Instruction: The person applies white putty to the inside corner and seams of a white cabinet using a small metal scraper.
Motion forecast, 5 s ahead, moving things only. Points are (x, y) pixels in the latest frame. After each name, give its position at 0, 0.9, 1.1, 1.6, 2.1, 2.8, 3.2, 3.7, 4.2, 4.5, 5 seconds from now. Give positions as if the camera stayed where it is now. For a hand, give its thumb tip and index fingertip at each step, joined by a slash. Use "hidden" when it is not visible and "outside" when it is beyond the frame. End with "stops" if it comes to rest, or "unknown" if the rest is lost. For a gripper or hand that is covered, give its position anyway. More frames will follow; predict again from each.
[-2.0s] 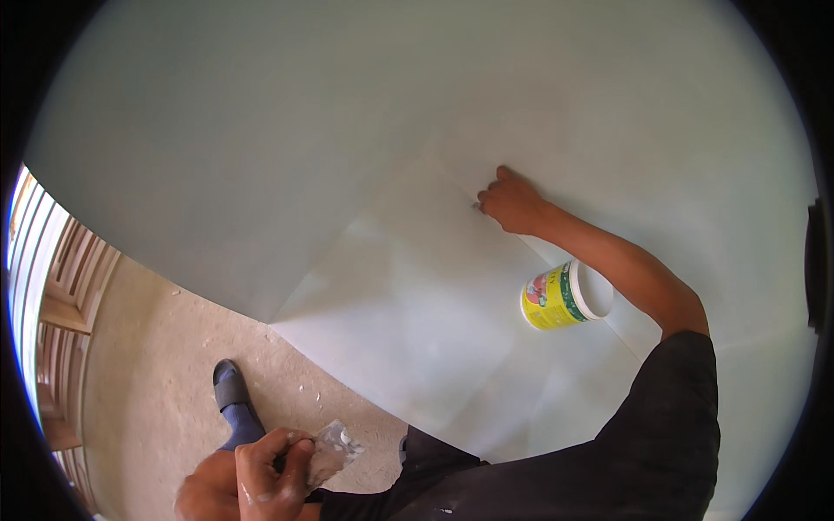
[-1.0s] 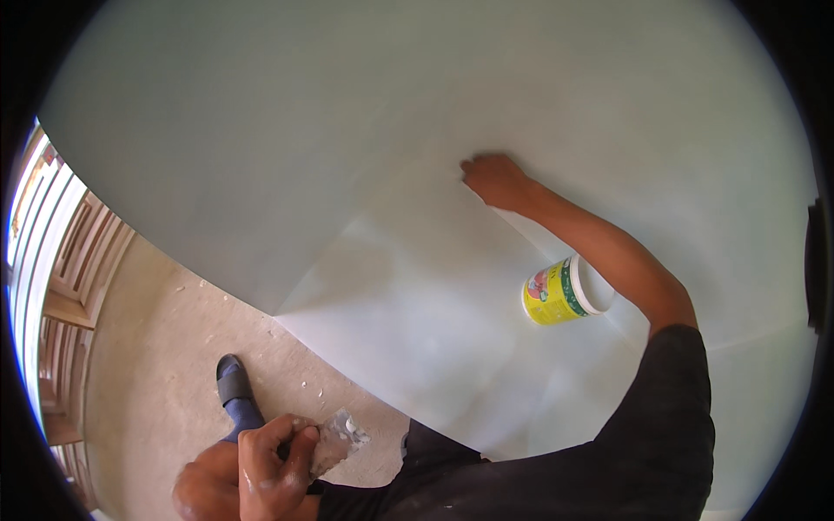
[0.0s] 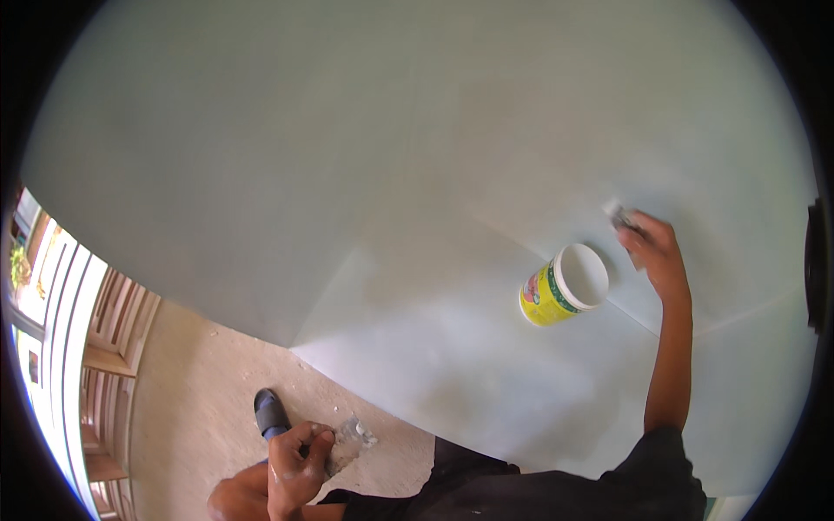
white putty tub with yellow label: (564, 284) (388, 328) (376, 309) stops
wide metal scraper blade: (348, 444) (303, 455) (297, 453) (292, 458) (302, 450) (318, 433) (308, 442) (306, 445) (311, 433) (315, 424) (319, 418)
narrow metal scraper: (620, 218) (463, 341) (510, 267) (485, 230) (496, 235) (493, 221) (491, 212) hidden hidden hidden hidden
left hand: (326, 438)/(330, 441) (284, 442)/(292, 447) (276, 445)/(285, 450) (272, 447)/(280, 452) (278, 439)/(287, 445) (289, 420)/(299, 430) (282, 430)/(291, 437) (278, 436)/(288, 441) (284, 420)/(291, 428) (288, 411)/(296, 419) (295, 406)/(305, 417)
right hand: (621, 234)/(619, 237) (467, 355)/(454, 353) (507, 275)/(506, 262) (500, 247)/(486, 231) (516, 249)/(511, 247) (506, 216)/(507, 221) (510, 221)/(506, 218) (510, 208)/(509, 211) (467, 208)/(472, 211) (537, 242)/(536, 244) (469, 206)/(470, 209)

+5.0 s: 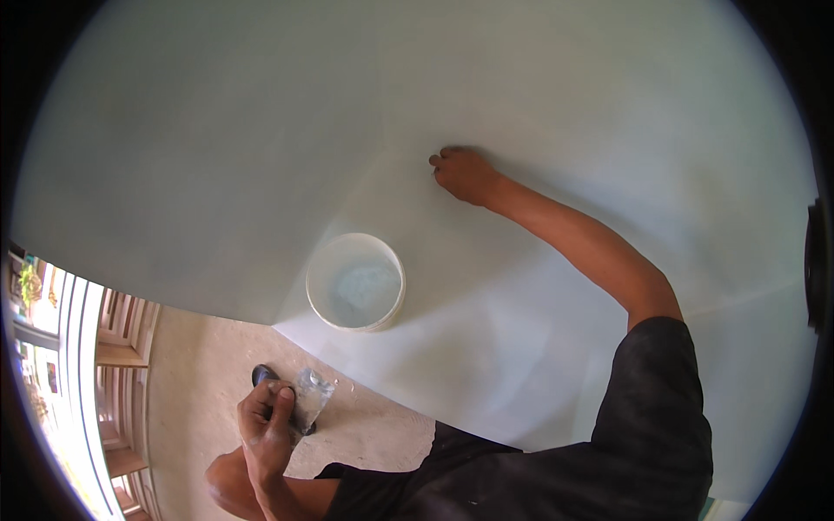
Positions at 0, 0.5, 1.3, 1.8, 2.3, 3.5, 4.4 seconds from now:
wide metal scraper blade: (310, 397) (311, 411) (324, 413) (323, 416) (301, 414) (255, 355) (328, 430)
narrow metal scraper: hidden (519, 213) (356, 395) (341, 393) (346, 392) hidden (346, 415)
left hand: (288, 389)/(298, 397) (285, 402)/(293, 407) (301, 408)/(310, 407) (298, 412)/(309, 408) (281, 409)/(290, 406) (248, 370)/(256, 366) (314, 424)/(319, 418)
right hand: (452, 178)/(453, 181) (539, 219)/(536, 221) (385, 394)/(345, 395) (362, 399)/(330, 401) (350, 390)/(339, 387) (296, 407)/(294, 409) (378, 397)/(340, 416)

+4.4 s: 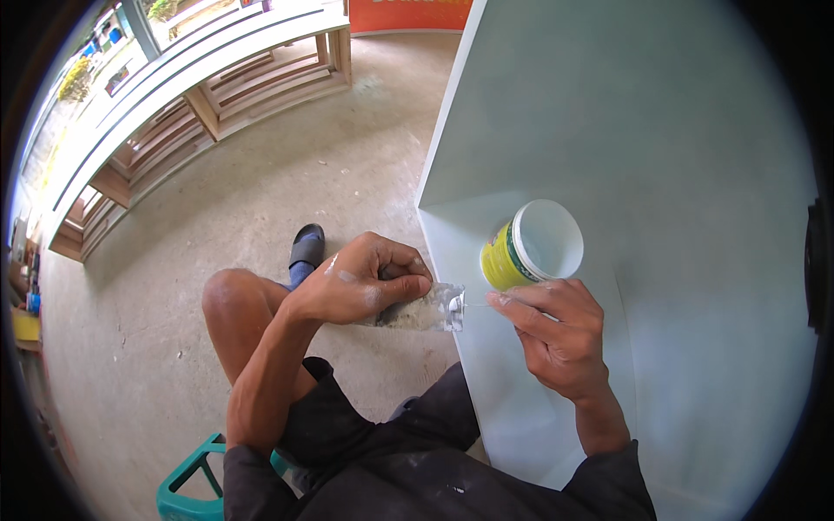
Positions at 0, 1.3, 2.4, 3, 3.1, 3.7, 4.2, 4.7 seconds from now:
wide metal scraper blade: (427, 309) (389, 296) (400, 302) (400, 292) (399, 290) (405, 282) (384, 292) (387, 289)
narrow metal scraper: (485, 305) (618, 268) (602, 227) (626, 304) (627, 327) (633, 296) (636, 344) (633, 319)
left hand: (427, 289)/(428, 291) (380, 274)/(378, 279) (387, 277)/(381, 284) (386, 264)/(382, 267) (390, 261)/(382, 268) (402, 252)/(391, 262) (372, 261)/(369, 256) (378, 255)/(372, 262)
right hand: (524, 316)/(496, 297) (625, 287)/(623, 273) (619, 236)/(611, 235) (634, 324)/(629, 313) (633, 344)/(630, 332) (643, 308)/(639, 305) (647, 355)/(640, 346) (638, 337)/(634, 320)

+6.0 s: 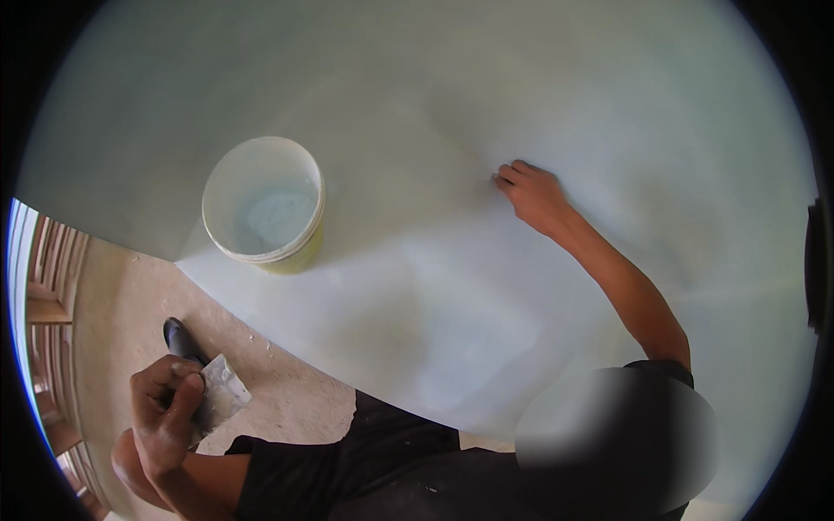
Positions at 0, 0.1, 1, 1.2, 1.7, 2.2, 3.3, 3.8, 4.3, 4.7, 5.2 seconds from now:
wide metal scraper blade: (222, 392) (221, 399) (278, 384) (326, 363) (498, 333) (501, 337) (474, 301) (468, 314) (477, 332) (468, 335) (463, 324)
narrow metal scraper: (495, 180) (510, 196) (549, 232) (559, 241) (553, 311) (535, 325) (494, 315) (492, 306) (496, 301) (504, 317) (528, 304)
left hand: (192, 377)/(196, 380) (195, 385)/(196, 388) (255, 368)/(259, 375) (312, 346)/(313, 353) (487, 311)/(483, 324) (490, 317)/(489, 326) (454, 300)/(446, 301) (448, 311)/(445, 309) (453, 326)/(454, 323) (449, 320)/(449, 322) (435, 319)/(434, 318)
right hand: (516, 191)/(504, 185) (530, 205)/(519, 200) (537, 222)/(532, 221) (557, 246)/(555, 231) (558, 320)/(563, 295) (541, 341)/(545, 324) (507, 322)/(493, 327) (508, 315)/(497, 320) (514, 311)/(507, 318) (515, 331)/(509, 311) (527, 326)/(527, 301)

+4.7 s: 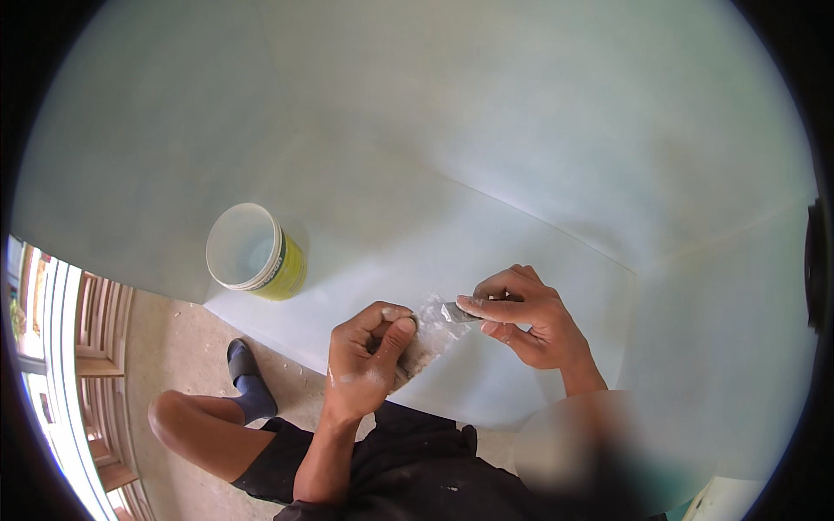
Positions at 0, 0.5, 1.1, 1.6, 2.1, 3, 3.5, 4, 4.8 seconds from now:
wide metal scraper blade: (431, 333) (428, 323) (448, 277) (464, 272) (459, 286) (464, 294) stops
narrow metal scraper: (461, 311) (492, 294) (513, 325) (533, 313) (518, 323) (505, 311) (496, 313) (554, 305) (590, 255)
left hand: (407, 320)/(412, 323) (397, 321)/(399, 321) (437, 265)/(437, 274) (457, 261)/(456, 268) (459, 272)/(458, 275) (466, 277)/(461, 283) (465, 283)/(461, 289) stops
right hand: (481, 324)/(462, 304) (500, 317)/(486, 290) (510, 336)/(513, 319) (528, 313)/(531, 312) (516, 326)/(520, 323) (499, 314)/(499, 306) (492, 315)/(491, 306) (546, 305)/(547, 304) (587, 259)/(589, 260)

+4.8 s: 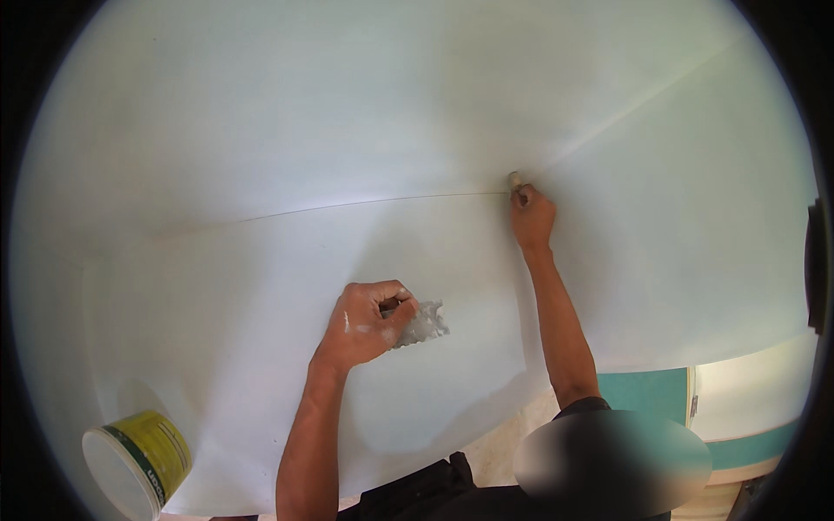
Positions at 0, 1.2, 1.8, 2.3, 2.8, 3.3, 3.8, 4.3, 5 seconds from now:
narrow metal scraper: (517, 188) (524, 188) (495, 199) (541, 209) (534, 195) (537, 193) (536, 187) stops
right hand: (515, 194)/(518, 194) (519, 194)/(523, 203) (497, 207)/(495, 204) (535, 213)/(535, 220) (527, 200)/(531, 213) (530, 199)/(534, 213) (529, 194)/(531, 207) stops

